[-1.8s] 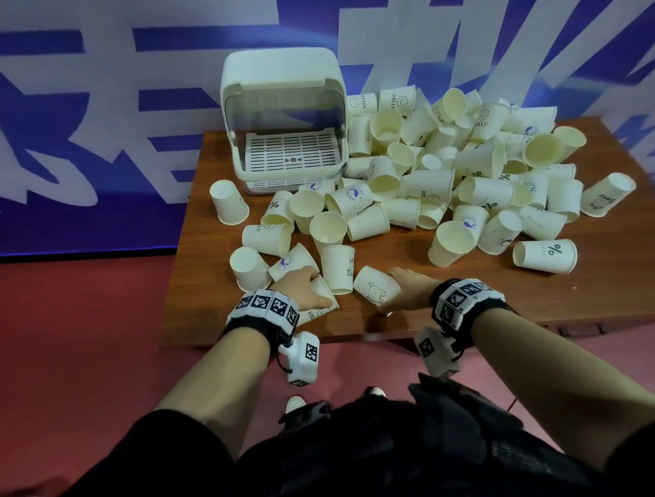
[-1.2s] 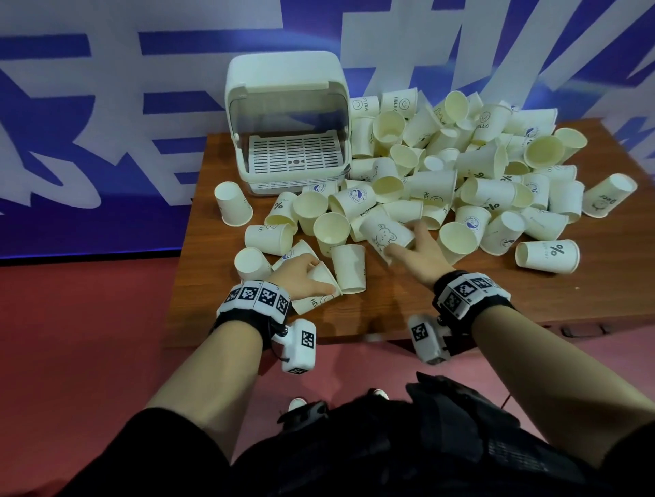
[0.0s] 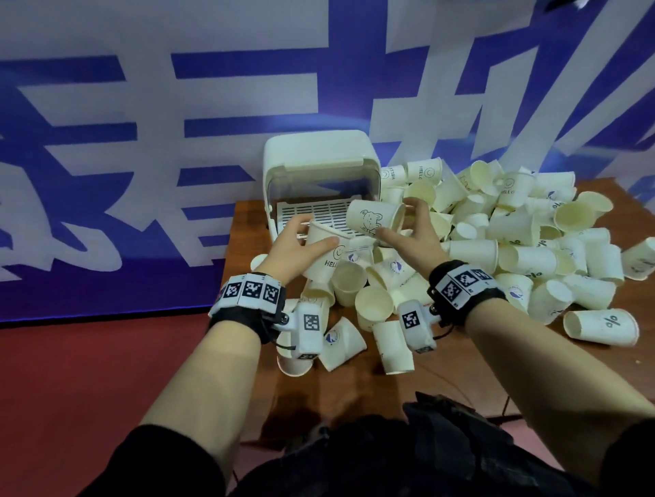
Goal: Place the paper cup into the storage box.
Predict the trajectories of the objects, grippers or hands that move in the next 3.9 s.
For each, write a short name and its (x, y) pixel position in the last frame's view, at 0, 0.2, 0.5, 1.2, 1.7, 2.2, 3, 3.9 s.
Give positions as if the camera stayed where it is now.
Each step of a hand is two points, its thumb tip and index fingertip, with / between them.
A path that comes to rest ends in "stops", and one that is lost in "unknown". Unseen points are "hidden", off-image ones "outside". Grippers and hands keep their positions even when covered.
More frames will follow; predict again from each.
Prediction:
white paper cup with HELLO print: (323, 254) (324, 229) (325, 211) (308, 213) (305, 212) (312, 225) hidden hidden
white paper cup with bear drawing: (374, 216) (373, 197) (365, 186) (345, 198) (337, 192) (324, 203) (321, 220) (321, 225)
left hand: (335, 237)/(313, 213) (332, 211)/(313, 192) (330, 193)/(312, 180) (314, 208)/(296, 193) (312, 218)/(297, 205) (326, 231)/(310, 207) (308, 214)/(312, 209) (316, 206)/(307, 199)
right hand: (379, 228)/(405, 201) (377, 206)/(399, 177) (367, 193)/(378, 163) (345, 204)/(356, 180) (336, 191)/(349, 183) (327, 206)/(332, 185) (318, 228)/(320, 208) (335, 193)/(339, 181)

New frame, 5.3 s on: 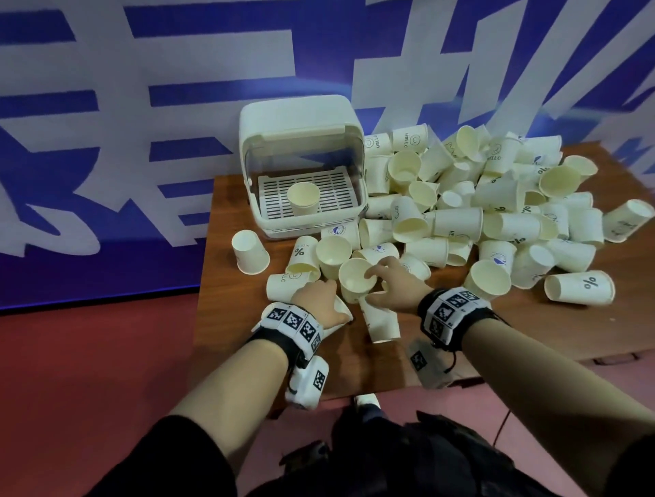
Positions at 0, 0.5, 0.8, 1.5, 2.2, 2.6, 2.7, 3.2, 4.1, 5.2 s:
white paper cup with blue logo: (339, 313) (342, 310) (338, 312) (324, 274) (297, 181) (297, 168) (298, 175) (304, 194) hidden hidden
white paper cup with HELLO print: (356, 279) (355, 276) (360, 267) (358, 212) (332, 150) (331, 151) (331, 154) (333, 152) (303, 181) (305, 194)
left hand: (352, 314)/(332, 294) (352, 315)/(335, 292) (352, 310)/(334, 289) (341, 261)/(324, 242) (306, 179)/(287, 160) (304, 169)/(286, 152) (305, 176)/(288, 158) (313, 197)/(293, 177) (285, 172)/(285, 167) (295, 196)/(292, 194)
right hand: (365, 297)/(365, 277) (360, 291)/(368, 282) (365, 280)/(372, 272) (366, 219)/(374, 216) (338, 160)/(345, 155) (336, 163)/(343, 159) (335, 166)/(342, 163) (341, 165)/(345, 164) (309, 189)/(312, 178) (318, 193)/(320, 181)

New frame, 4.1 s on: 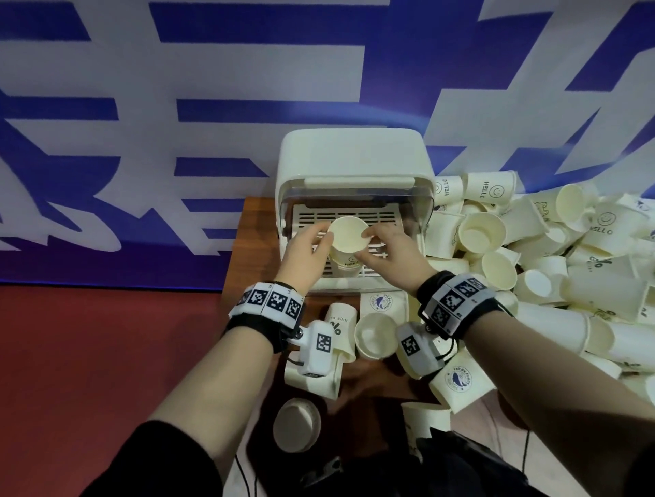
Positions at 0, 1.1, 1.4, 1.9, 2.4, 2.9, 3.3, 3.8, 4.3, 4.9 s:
white paper cup: (297, 425) (297, 425) (297, 425) (297, 425) (300, 430) (302, 441) (325, 411) (330, 381) (348, 345) (347, 239)
white paper cup with dark print: (426, 425) (426, 425) (426, 425) (426, 425) (423, 431) (411, 441) (392, 426) (379, 396) (395, 325) (409, 240)
left hand: (328, 230)/(329, 218) (337, 265)/(333, 257) (334, 305)/(333, 293) (323, 406)/(314, 385) (318, 460)/(309, 393) (308, 464)/(307, 416) (331, 426)/(309, 387) (344, 413)/(307, 316) (377, 328)/(343, 287) (357, 250)/(335, 209)
right hand: (355, 253)/(360, 237) (366, 266)/(370, 245) (378, 307)/(377, 308) (408, 395)/(410, 384) (410, 423)/(412, 394) (398, 427)/(418, 437) (390, 418)/(410, 438) (374, 392)/(397, 417) (402, 321)/(413, 340) (419, 242)/(425, 253)

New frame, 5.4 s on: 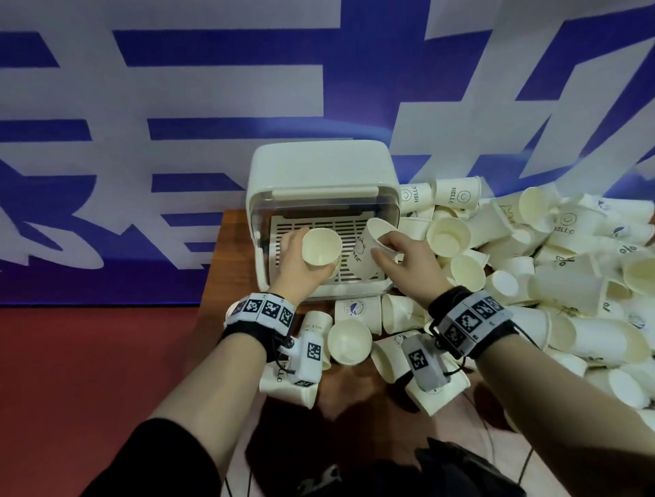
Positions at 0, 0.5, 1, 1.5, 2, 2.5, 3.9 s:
white paper cup: (321, 252) (320, 262) (314, 266) hidden hidden hidden hidden
white paper cup with dark print: (370, 248) (354, 233) (329, 242) (322, 256) (321, 258) (323, 264) (323, 264)
plain white paper cup: (234, 310) hidden hidden hidden hidden hidden (254, 326)
left hand: (334, 264)/(310, 231) (341, 279)/(313, 238) (293, 242)/(289, 226) (303, 247)/(299, 232) (307, 255)/(308, 242) (302, 264)/(295, 248) (255, 334)/(245, 293)
right hand: (375, 249)/(377, 252) (362, 239)/(361, 242) (326, 253)/(329, 257) (323, 264)/(326, 237) (324, 265)/(332, 235) (345, 269)/(349, 242) (339, 363)/(330, 314)

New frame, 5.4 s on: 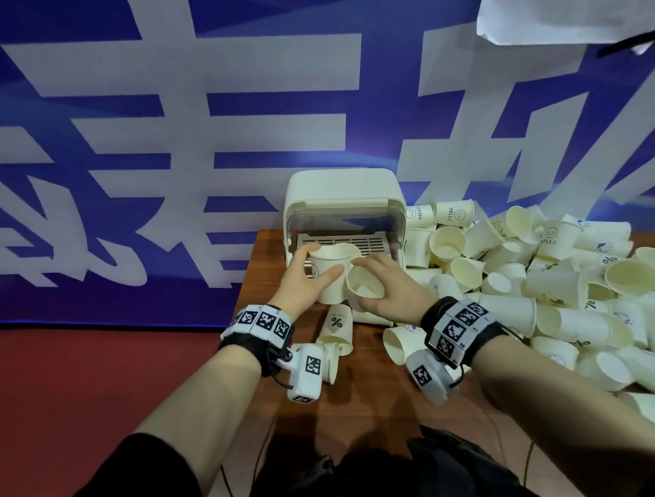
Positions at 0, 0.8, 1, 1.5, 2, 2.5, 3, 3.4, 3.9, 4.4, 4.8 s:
plain white paper cup: (330, 274) (339, 241) (343, 248) (343, 257) (342, 263) hidden hidden hidden hidden hidden hidden
white paper cup: (363, 286) (384, 246) (384, 249) (384, 249) (356, 233) (344, 245) (342, 252) stops
left hand: (340, 267)/(322, 244) (349, 251)/(330, 223) (354, 257)/(335, 231) (350, 264)/(333, 241) (326, 239)/(323, 236) (326, 240)/(327, 238) (328, 252)/(330, 245) (322, 252)/(319, 246) (325, 334)/(321, 322) (311, 375)/(315, 342) (307, 379)/(312, 347)
right hand: (355, 298)/(351, 258) (378, 251)/(381, 225) (378, 257)/(382, 229) (378, 257)/(382, 228) (353, 242)/(361, 210) (332, 252)/(341, 226) (335, 266)/(345, 237) (339, 261)/(348, 235) (351, 311)/(334, 296) (348, 335)/(315, 318) (347, 330)/(320, 313)

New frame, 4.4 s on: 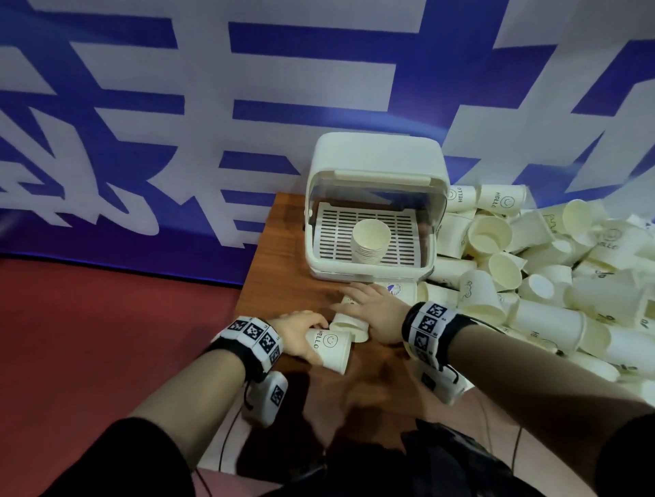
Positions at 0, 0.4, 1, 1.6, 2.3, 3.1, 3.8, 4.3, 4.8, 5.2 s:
white paper cup with HELLO smiley: (330, 348) (327, 348) (332, 315) (358, 257) (375, 216) (372, 237) (368, 242) hidden hidden hidden
white paper cup with percent sign: (350, 321) (348, 317) (357, 266) (413, 227) (429, 216) (421, 223) (387, 210) (375, 227) (371, 235) (375, 235)
left hand: (322, 362)/(328, 325) (318, 365)/(325, 330) (327, 345)/(321, 308) (367, 272)/(351, 219) (383, 235)/(365, 192) (381, 245)/(361, 214) (369, 248)/(351, 214) (361, 219)/(359, 206) (361, 229)/(359, 217) (372, 227)/(362, 206)
right hand: (365, 324)/(331, 301) (364, 318)/(337, 296) (349, 287)/(358, 251) (400, 244)/(424, 213) (417, 228)/(448, 193) (413, 235)/(438, 204) (383, 219)/(406, 190) (371, 240)/(381, 211) (373, 244)/(390, 214) (410, 245)/(417, 227)

